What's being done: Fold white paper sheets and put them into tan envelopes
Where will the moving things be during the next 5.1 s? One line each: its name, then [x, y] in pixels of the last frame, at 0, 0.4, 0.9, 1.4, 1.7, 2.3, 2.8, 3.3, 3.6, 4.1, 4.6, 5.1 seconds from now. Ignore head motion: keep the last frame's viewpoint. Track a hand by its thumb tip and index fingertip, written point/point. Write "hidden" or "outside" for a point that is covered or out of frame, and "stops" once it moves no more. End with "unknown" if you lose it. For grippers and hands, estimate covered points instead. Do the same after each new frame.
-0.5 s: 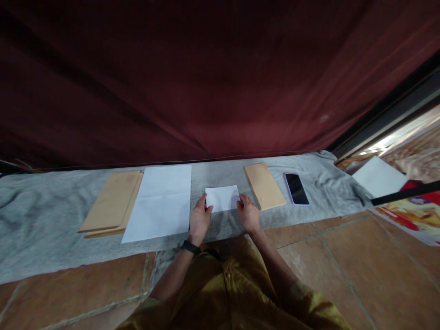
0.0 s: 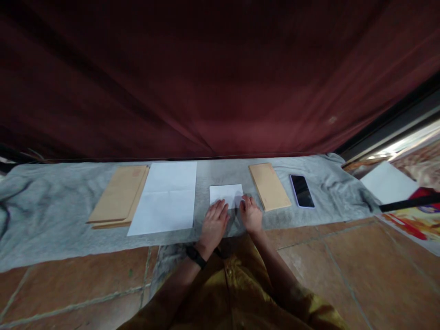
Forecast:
left hand: [226, 216]/[227, 206] [231, 226]/[228, 211] [223, 219]/[224, 207] [221, 217]/[221, 203] [221, 217]/[221, 204] [221, 204]/[217, 191] [227, 206]/[216, 190] [228, 206]/[215, 190] [225, 205]/[216, 190] [212, 203]/[212, 192] [227, 221]/[227, 208] [227, 223]/[226, 209]
right hand: [243, 203]/[242, 198] [244, 203]/[243, 197] [232, 216]/[229, 205] [244, 200]/[244, 191] [244, 203]/[241, 194] [226, 221]/[224, 208] [232, 222]/[230, 208] [234, 212]/[233, 201] [230, 207]/[228, 197] [237, 207]/[236, 195] [237, 207]/[237, 195] [230, 207]/[229, 197]

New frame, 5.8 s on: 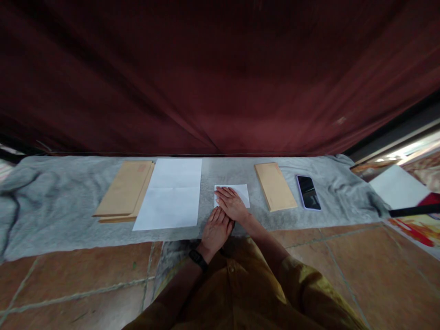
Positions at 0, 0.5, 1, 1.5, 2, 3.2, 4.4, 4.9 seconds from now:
left hand: [231, 222]/[231, 213] [231, 222]/[232, 212] [231, 222]/[230, 208] [227, 223]/[221, 208] [225, 222]/[219, 207] [230, 224]/[226, 208] [218, 210]/[215, 196] [216, 192]/[217, 193]
right hand: [218, 200]/[214, 194] [222, 203]/[218, 196] [238, 218]/[235, 205] [247, 219]/[245, 206] [248, 219]/[246, 205] [249, 222]/[246, 209] [246, 200]/[246, 202] [245, 203]/[244, 205]

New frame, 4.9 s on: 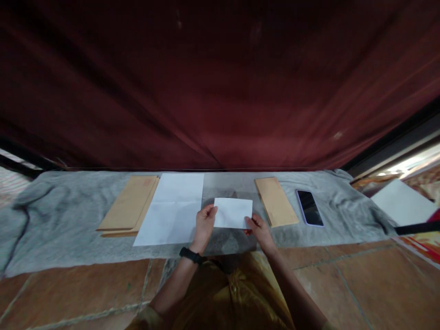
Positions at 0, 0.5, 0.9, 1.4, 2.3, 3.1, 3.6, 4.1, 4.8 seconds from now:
left hand: [217, 207]/[219, 207] [227, 232]/[229, 219] [232, 238]/[230, 222] [232, 238]/[228, 223] [225, 240]/[226, 223] [240, 242]/[239, 222] [238, 243]/[233, 221] [235, 241]/[228, 220] [234, 240]/[227, 221]
right hand: [246, 217]/[246, 220] [250, 214]/[249, 216] [232, 217]/[227, 209] [221, 212]/[218, 203] [230, 229]/[225, 217] [244, 238]/[241, 223] [251, 239]/[249, 224] [249, 236]/[247, 221] [229, 215]/[223, 205]

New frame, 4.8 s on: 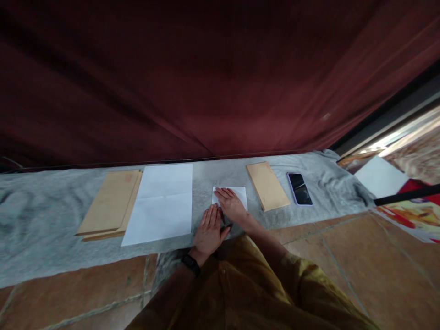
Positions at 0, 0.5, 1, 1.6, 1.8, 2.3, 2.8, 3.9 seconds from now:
left hand: [227, 227]/[220, 210] [227, 227]/[223, 211] [227, 227]/[222, 210] [232, 211]/[228, 197] stops
right hand: [221, 204]/[214, 194] [222, 204]/[216, 195] [243, 211]/[238, 198] stops

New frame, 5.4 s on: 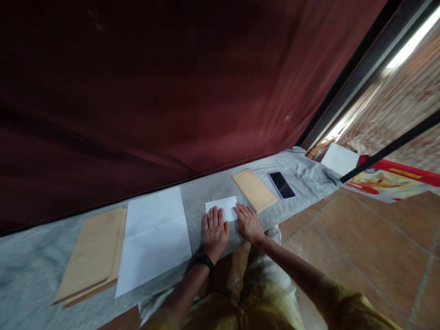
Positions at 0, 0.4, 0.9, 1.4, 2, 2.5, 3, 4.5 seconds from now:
left hand: [225, 224]/[221, 211] [226, 223]/[221, 211] [226, 224]/[222, 211] [225, 224]/[221, 211] [219, 226]/[211, 214] [217, 218]/[211, 206] [213, 222]/[206, 210] [220, 241]/[218, 226]
right hand: [239, 220]/[234, 209] [239, 219]/[233, 208] [239, 220]/[234, 209] [234, 218]/[228, 208] [234, 218]/[231, 207] [224, 219]/[220, 209] [234, 218]/[231, 206] [225, 237]/[218, 225]

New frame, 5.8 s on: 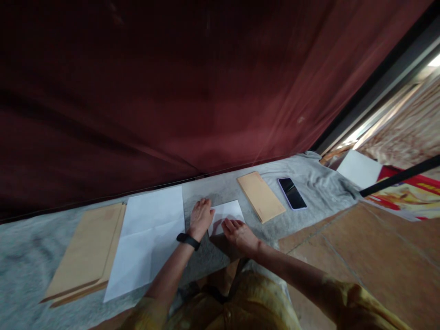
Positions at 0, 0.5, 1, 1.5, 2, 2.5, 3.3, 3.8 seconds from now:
folded white paper: [226, 218] [224, 219] [221, 212] [220, 225] [223, 218] [227, 209] [231, 215] [231, 216]
left hand: [211, 210]/[212, 208] [210, 211]/[209, 215] [199, 200]/[205, 203] [212, 213]/[210, 210] [212, 208]/[209, 209] [209, 208]/[209, 208] [220, 229]/[223, 219] [222, 244]/[220, 229]
right hand: [227, 234]/[222, 227] [228, 235]/[220, 226] [231, 215]/[225, 217] [230, 213]/[226, 214] [234, 213]/[232, 215] [234, 222]/[224, 216] [234, 240]/[228, 227] [239, 245]/[232, 231]

